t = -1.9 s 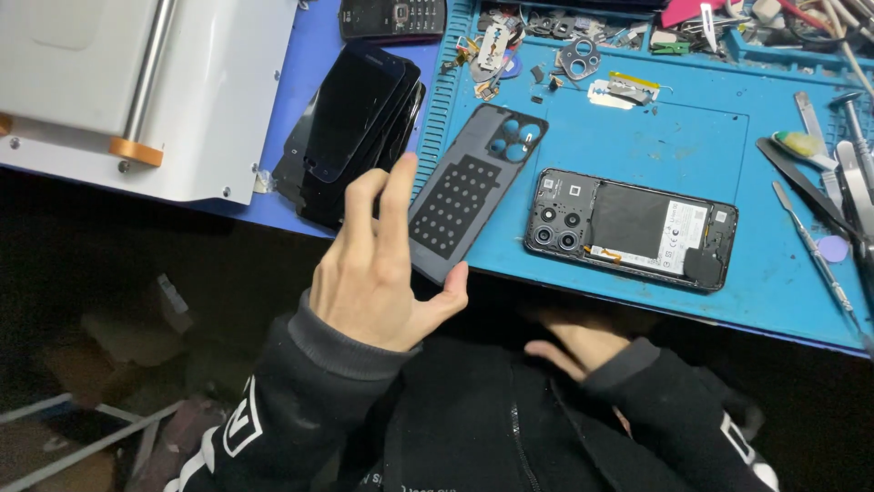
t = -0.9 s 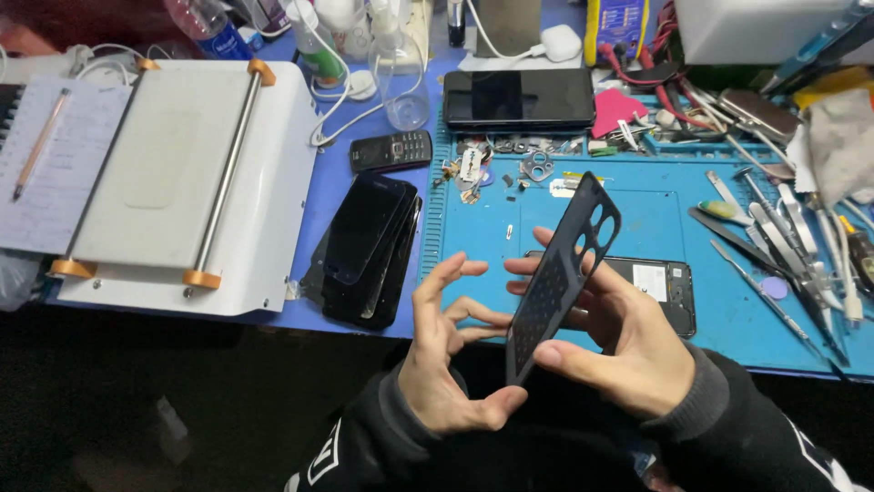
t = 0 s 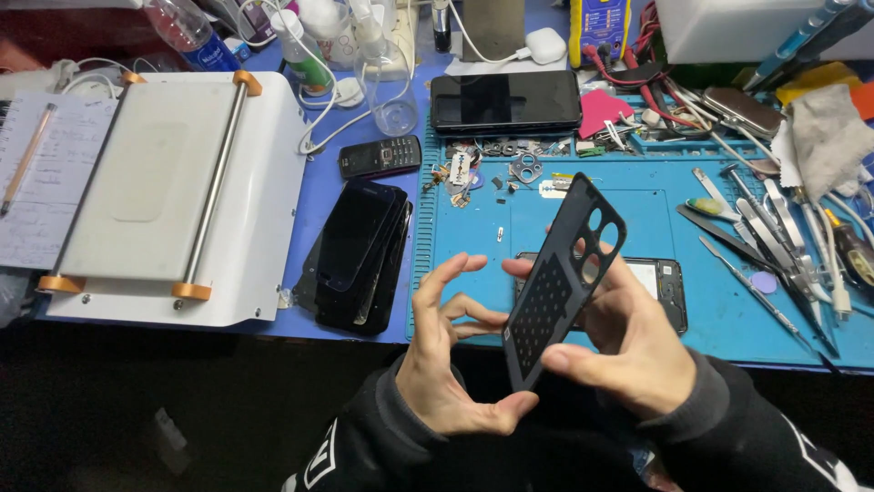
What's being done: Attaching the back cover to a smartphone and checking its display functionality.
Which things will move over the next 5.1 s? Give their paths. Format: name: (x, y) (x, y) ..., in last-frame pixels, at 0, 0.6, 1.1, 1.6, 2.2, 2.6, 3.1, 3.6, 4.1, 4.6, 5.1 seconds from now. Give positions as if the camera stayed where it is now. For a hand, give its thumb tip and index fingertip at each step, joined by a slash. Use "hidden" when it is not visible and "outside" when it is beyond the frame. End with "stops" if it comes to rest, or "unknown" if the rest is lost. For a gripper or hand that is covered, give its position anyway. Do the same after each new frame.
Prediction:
grey smartphone back cover: (561, 282) (604, 286) (557, 305) (654, 255) (604, 294) (633, 297) (645, 316) (657, 298) (667, 276) (645, 291) (655, 295)
left hand: (529, 406)/(459, 255) (527, 408)/(449, 250) (565, 389)/(511, 242) (511, 384)/(455, 238) (542, 392)/(491, 241) (539, 392)/(464, 229) (523, 346)/(451, 230) (507, 323)/(447, 250) (459, 325)/(439, 273) (496, 346)/(484, 255) (468, 295)/(492, 295)
right hand: (553, 353)/(556, 229) (625, 319)/(635, 171) (590, 355)/(590, 220) (707, 288)/(697, 165) (654, 319)/(638, 199) (593, 374)/(574, 236) (556, 365)/(607, 235) (565, 339)/(638, 235) (630, 337)/(658, 200) (612, 363)/(628, 208) (643, 369)/(640, 213)

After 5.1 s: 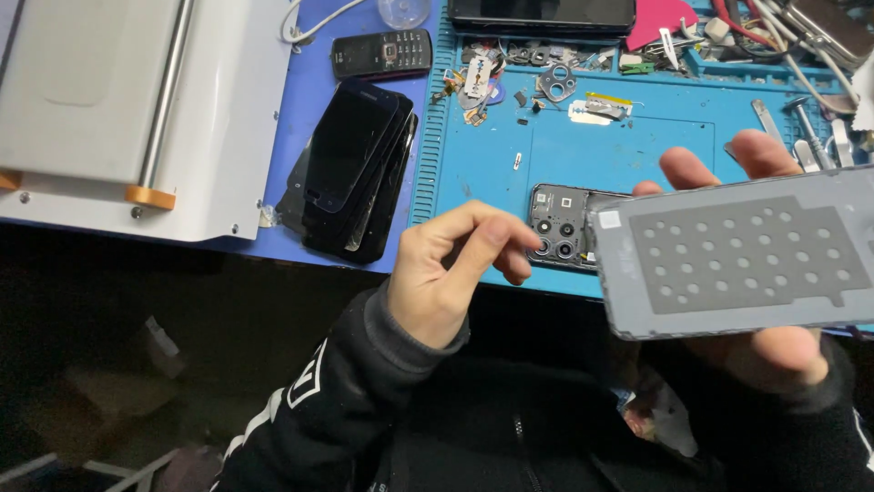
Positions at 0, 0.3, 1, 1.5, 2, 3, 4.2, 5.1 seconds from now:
grey smartphone back cover: (772, 254) (734, 280) (712, 298) (708, 299) (723, 283) (709, 292) (727, 278) (704, 286)
left hand: (508, 231)/(533, 233) (530, 238)/(552, 257) (539, 253)/(546, 255) (545, 248)/(547, 255) (536, 242)/(544, 259) (543, 250)/(537, 252) (499, 231)/(483, 212) (529, 250)/(536, 253)
right hand: (768, 354)/(749, 145) (783, 364)/(746, 163) (689, 392)/(705, 177) (682, 392)/(699, 182) (722, 376)/(710, 170) (683, 392)/(688, 180) (769, 361)/(717, 168) (679, 375)/(688, 178)

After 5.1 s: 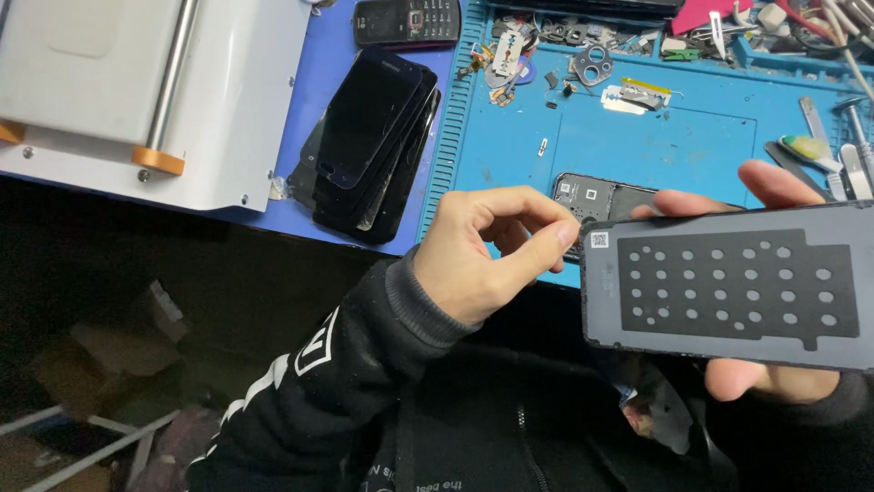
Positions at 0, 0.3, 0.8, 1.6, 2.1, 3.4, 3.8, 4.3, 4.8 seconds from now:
grey smartphone back cover: (762, 288) (760, 289) (756, 296) (767, 295) (739, 309) (739, 274) (728, 263) (701, 267) (794, 364)
left hand: (568, 236)/(573, 239) (572, 239)/(573, 239) (573, 255)/(568, 245) (571, 237)/(574, 234) (567, 247)/(566, 239) (507, 216)/(509, 138) (598, 338)/(597, 177) (574, 341)/(545, 185) (664, 447)/(624, 270)
right hand: (724, 380)/(754, 170) (714, 376)/(753, 172) (699, 375)/(744, 174) (729, 391)/(766, 173) (677, 393)/(724, 190) (671, 356)/(707, 169) (637, 346)/(659, 170) (837, 337)/(794, 164) (821, 399)/(807, 268)

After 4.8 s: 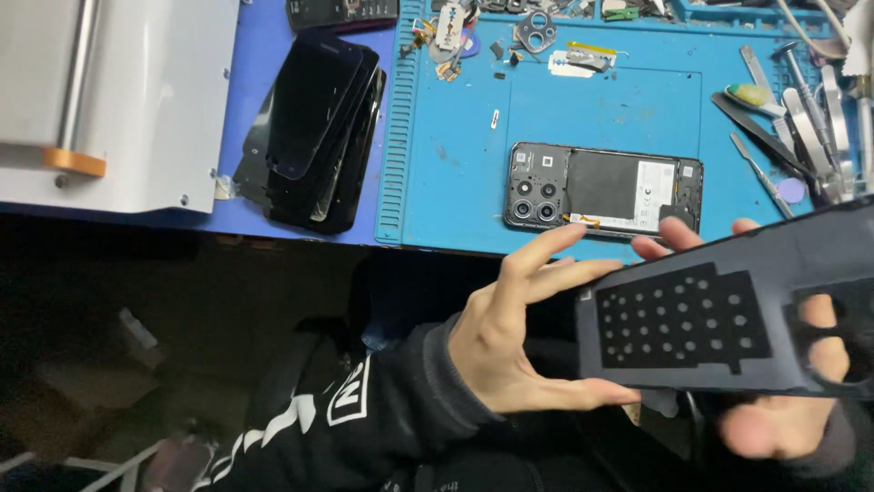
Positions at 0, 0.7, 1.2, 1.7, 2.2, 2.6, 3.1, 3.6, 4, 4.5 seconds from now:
grey smartphone back cover: (731, 312) (760, 346) (741, 333) (704, 250) (620, 247) (618, 245) (618, 246) (616, 248) (614, 247) (591, 240)
left hand: (620, 412)/(560, 241) (527, 443)/(526, 265) (519, 445)/(519, 261) (431, 296)/(403, 242) (457, 264)/(460, 232) (454, 258)/(457, 219) (444, 241)/(451, 211) (441, 243)/(452, 209) (448, 253)/(456, 223) (510, 328)/(498, 250)
right hand: (758, 342)/(739, 216) (650, 412)/(710, 222) (649, 438)/(670, 241) (722, 324)/(718, 228) (665, 314)/(620, 231) (663, 312)/(626, 228) (659, 311)/(625, 228) (655, 313)/(623, 228) (658, 314)/(624, 226) (654, 310)/(615, 224)

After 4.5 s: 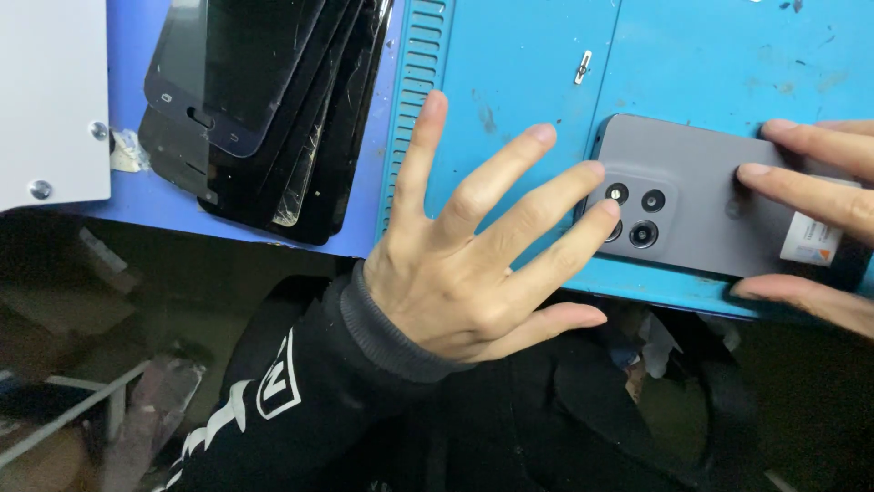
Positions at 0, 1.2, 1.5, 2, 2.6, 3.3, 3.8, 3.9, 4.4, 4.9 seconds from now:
grey smartphone back cover: (721, 202) (721, 204) (719, 204) (717, 204) (727, 205) (731, 213) (737, 220) (731, 218) (732, 219) (740, 213)
left hand: (587, 326)/(592, 217) (589, 321)/(605, 212) (587, 319)/(603, 212) (582, 319)/(600, 211) (569, 325)/(578, 220) (587, 338)/(586, 228) (579, 355)/(597, 255) (577, 357)/(589, 262) (580, 355)/(591, 265) (615, 351)/(603, 255)
right hand: (753, 289)/(747, 174) (750, 290)/(742, 181) (750, 290)/(737, 187) (743, 301)/(735, 195) (675, 328)/(662, 231) (701, 312)/(667, 234) (677, 356)/(669, 248) (680, 358)/(662, 256) (699, 340)/(661, 265) (682, 361)/(666, 253)

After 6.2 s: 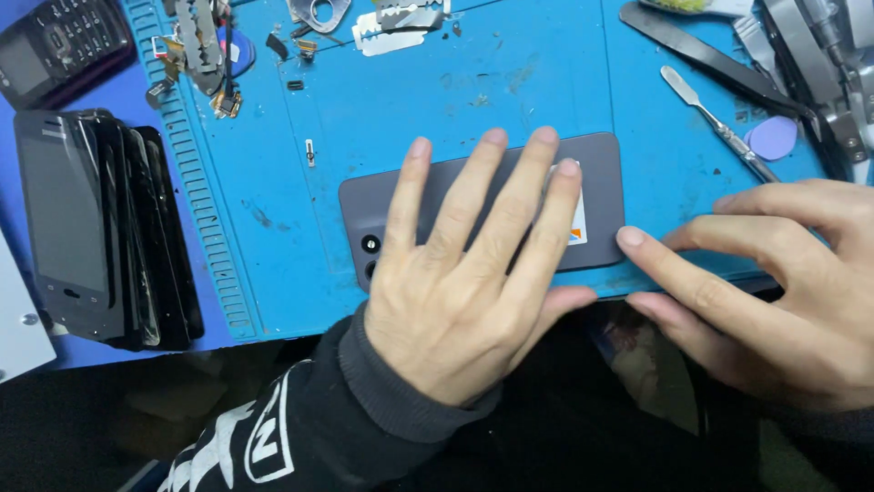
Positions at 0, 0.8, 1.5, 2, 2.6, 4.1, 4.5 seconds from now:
grey smartphone back cover: (483, 212) (488, 211) (483, 213) (491, 214) (491, 217) (493, 223) (500, 222)
left hand: (597, 307)/(569, 174) (617, 343)/(594, 216) (603, 355)/(587, 218) (580, 365)/(596, 223) (575, 371)/(596, 227) (572, 303)/(584, 225) (586, 332)/(587, 227)
right hand: (648, 288)/(626, 249) (655, 288)/(635, 228) (650, 307)/(648, 233) (673, 316)/(636, 251) (664, 282)/(645, 197) unknown

